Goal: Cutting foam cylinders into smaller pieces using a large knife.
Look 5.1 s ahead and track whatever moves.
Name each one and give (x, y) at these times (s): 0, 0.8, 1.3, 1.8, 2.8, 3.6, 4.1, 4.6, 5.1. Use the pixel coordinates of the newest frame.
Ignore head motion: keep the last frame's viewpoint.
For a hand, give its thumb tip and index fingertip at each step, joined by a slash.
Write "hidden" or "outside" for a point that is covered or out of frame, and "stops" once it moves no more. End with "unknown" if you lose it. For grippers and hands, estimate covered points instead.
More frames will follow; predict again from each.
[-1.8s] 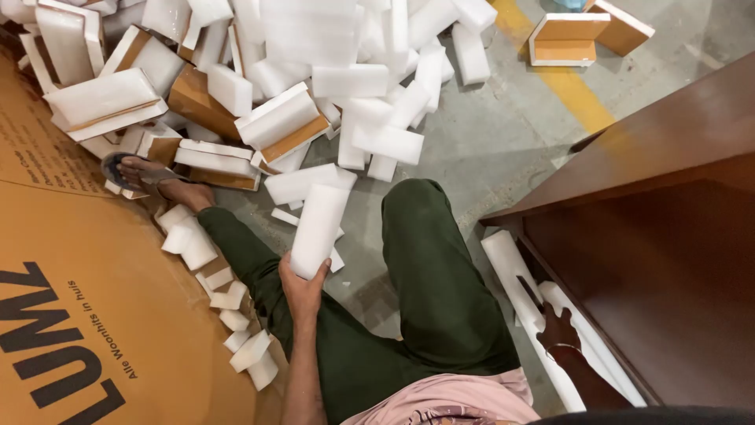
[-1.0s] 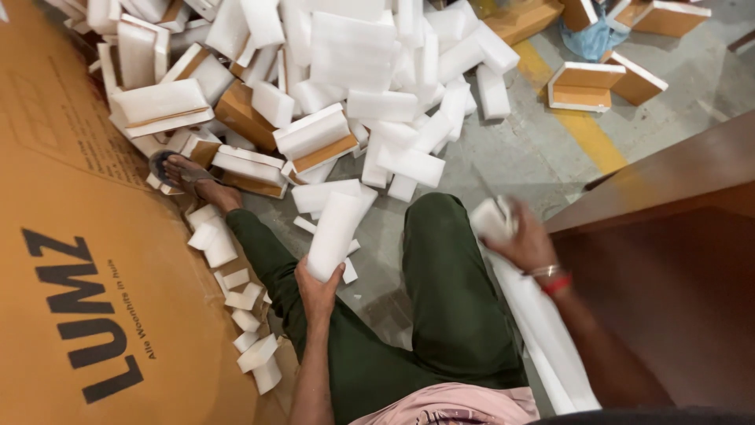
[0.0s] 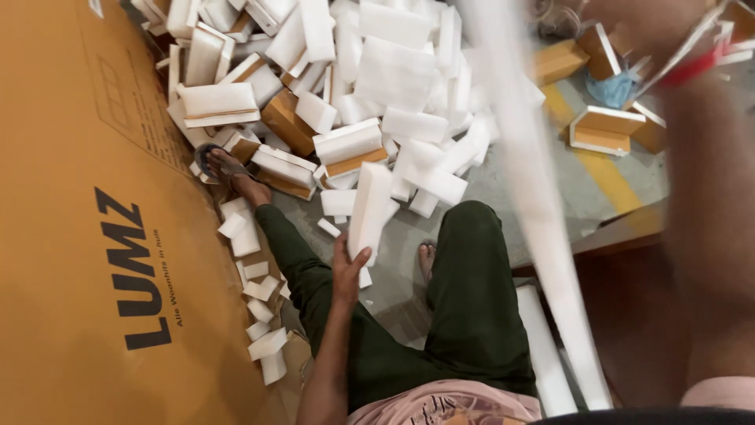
short white foam block: (369, 213) (327, 222) (296, 219) (284, 230) (350, 262) (336, 271) (329, 269) stops
long white foam strip: hidden (440, 170) (494, 199) (489, 196) (493, 135) (431, 206) (422, 213) stops
large knife with pale handle: hidden (452, 143) hidden hidden (432, 153) (345, 242) (341, 236) stops
left hand: (368, 249)/(352, 231) (334, 249)/(325, 242) (313, 245)/(306, 239) (298, 253)/(299, 244) (339, 299)/(311, 266) (325, 307)/(295, 274) (314, 312)/(279, 278) stops

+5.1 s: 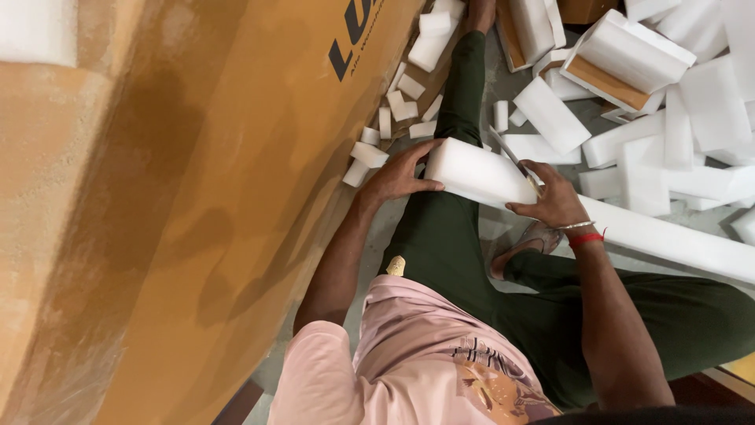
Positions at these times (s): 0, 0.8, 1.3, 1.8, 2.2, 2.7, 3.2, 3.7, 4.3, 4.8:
short white foam block: (481, 175) (483, 176) (507, 173) (558, 209) (563, 223) (554, 216) (514, 216) (516, 204) (490, 194) (506, 198)
long white foam strip: (631, 228) (632, 233) (681, 230) outside (727, 256) (741, 256) (737, 273) (751, 270) (694, 263) (710, 245)
large knife with pale handle: (512, 157) (510, 162) (650, 232) (548, 251) (547, 255) (545, 250) (518, 245) (525, 238) (511, 235) (517, 227)
left hand: (442, 190)/(442, 138) (468, 169)/(434, 135) (488, 168)/(468, 142) (546, 218)/(550, 153) (541, 234)/(556, 162) (539, 231)/(540, 161) (566, 249)/(586, 181) (564, 239)/(573, 189) (542, 230)/(550, 181) (560, 225)/(555, 175)
right hand: (508, 208)/(523, 161) (504, 208)/(519, 163) (610, 211)/(605, 212) (591, 247)/(566, 230) (596, 250)/(578, 229) (594, 240)/(577, 217) (561, 235)/(547, 216) (555, 226)/(548, 209) (533, 221)/(519, 203) (545, 212)/(527, 208)

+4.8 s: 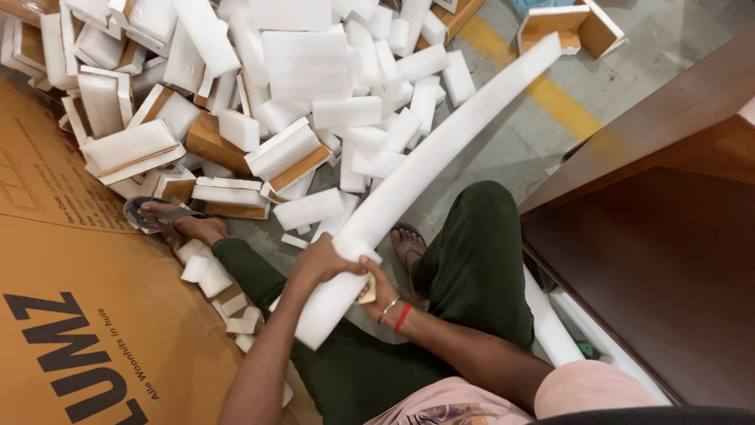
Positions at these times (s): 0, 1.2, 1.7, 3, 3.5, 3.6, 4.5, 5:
short white foam block: (330, 297) (296, 295) (295, 294) (299, 294) (300, 295) (302, 294) (301, 292) (327, 298)
long white foam strip: (434, 153) (357, 198) (357, 196) (361, 196) (368, 188) (367, 190) (403, 187) (403, 187)
large knife with pale handle: (368, 288) (341, 261) (341, 263) (341, 261) (319, 249) (322, 247) (366, 281) (334, 222)
cut white foam piece: hidden hidden hidden hidden hidden hidden (328, 293) (350, 280)
left hand: (362, 273)/(330, 247) (325, 285)/(311, 260) (327, 284)/(310, 258) (324, 282)/(312, 261) (326, 281)/(313, 261) (327, 281)/(313, 259) (334, 284)/(307, 254) (326, 285)/(301, 256)
right hand: (362, 262)/(358, 269) (363, 286)/(367, 274) (365, 294)/(371, 286) (366, 285)/(370, 276) (354, 272)/(358, 267) (359, 275)/(362, 269) (375, 287)/(377, 287) (347, 254)/(345, 239)

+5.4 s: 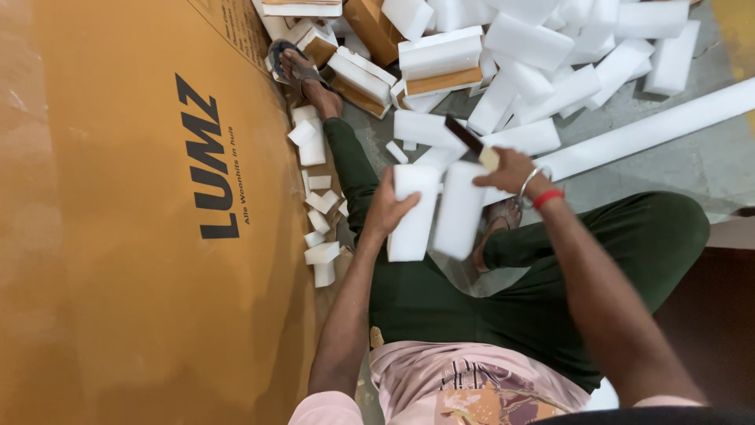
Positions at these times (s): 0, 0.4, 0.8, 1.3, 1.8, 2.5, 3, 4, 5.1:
short white foam block: (413, 213) (430, 213) (500, 178) (532, 126) (487, 168) (465, 184) (460, 186) (451, 186) (450, 182)
long white foam strip: (625, 138) (625, 138) (625, 138) (667, 126) (575, 134) (532, 143) (534, 140) (542, 133) (563, 121)
large knife with pale handle: (472, 143) (516, 88) (542, 108) (628, 81) (531, 128) (505, 147) (502, 151) (497, 152) (554, 161)
left hand: (419, 196)/(407, 170) (433, 194)/(423, 170) (453, 162)/(457, 166) (472, 210)/(443, 189) (415, 195)/(415, 170) (417, 200)/(417, 177) (418, 199)/(418, 176) (421, 196)/(412, 181) (420, 193)/(410, 180)
right hand: (473, 177)/(485, 153) (503, 127)/(513, 110) (537, 162)/(560, 125) (594, 128)/(614, 105) (536, 157)/(534, 144) (504, 173)/(506, 162) (502, 173)/(504, 165) (493, 173)/(498, 167) (523, 173)/(525, 173)

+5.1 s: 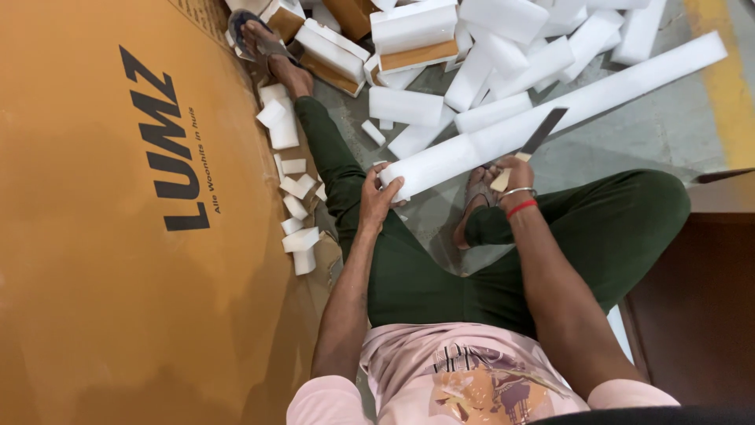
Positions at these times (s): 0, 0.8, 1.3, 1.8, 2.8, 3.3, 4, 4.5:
short white foam block: (431, 168) (440, 171) (433, 176) (397, 177) (382, 181) stops
long white foam strip: (560, 111) (580, 108) (594, 92) (575, 110) (538, 126) (545, 119) (557, 118) (558, 119)
large knife with pale handle: (533, 144) (466, 189) (459, 193) (479, 202) (441, 179) (439, 177) (422, 152) (428, 168)
left hand: (401, 180)/(390, 166) (404, 183)/(395, 162) (461, 171)/(433, 132) (431, 192)/(418, 149) (411, 191)/(408, 159) (410, 189)/(406, 159) (409, 186)/(408, 159) (413, 191)/(410, 160)
right hand: (503, 157)/(505, 157) (483, 155)/(479, 158) (474, 160)/(469, 164) (463, 186)/(468, 189) (447, 214)/(453, 205) (448, 212)/(454, 211) (433, 184)/(439, 182) (441, 206)/(448, 199)

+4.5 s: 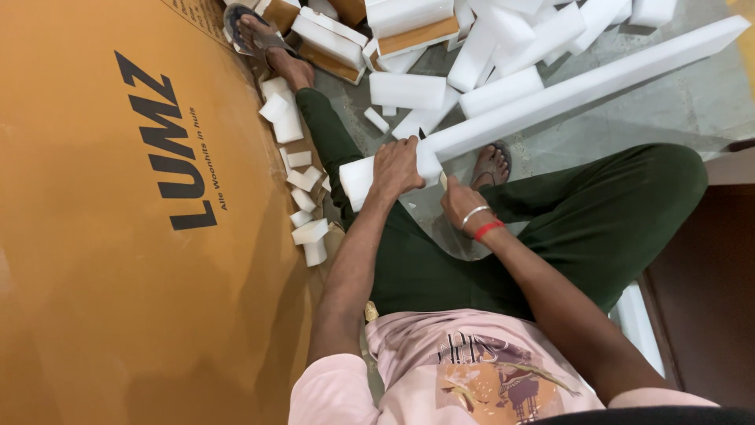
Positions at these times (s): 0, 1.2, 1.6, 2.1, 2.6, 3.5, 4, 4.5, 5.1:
short white foam block: (387, 175) (388, 176) (400, 165) (438, 188) (439, 182) (522, 111) (484, 137) (462, 150) (458, 151)
long white foam strip: (558, 94) (609, 86) (609, 86) (609, 86) (609, 86) (621, 88) (566, 105) (535, 109) (533, 107)
large knife with pale handle: (433, 157) (444, 190) (466, 115) (463, 107) (500, 57) (574, 53) (534, 85) (494, 111) (490, 110)
cut white foam piece: hidden hidden (430, 151) (469, 155) hidden hidden hidden hidden hidden
left hand: (418, 181)/(413, 150) (415, 181)/(412, 150) (420, 173)/(403, 117) (441, 190)/(438, 160) (445, 183)/(432, 158) (459, 165)/(425, 151) (426, 169)/(421, 139) (403, 159)/(411, 145) (408, 161)/(411, 141)
right hand: (448, 195)/(455, 187) (447, 199)/(451, 192) (450, 165)/(456, 135) (475, 153)/(478, 121) (474, 92)/(498, 27) (568, 108)/(590, 76) (537, 120)/(539, 110) (504, 137)/(497, 130) (501, 137)/(495, 129)

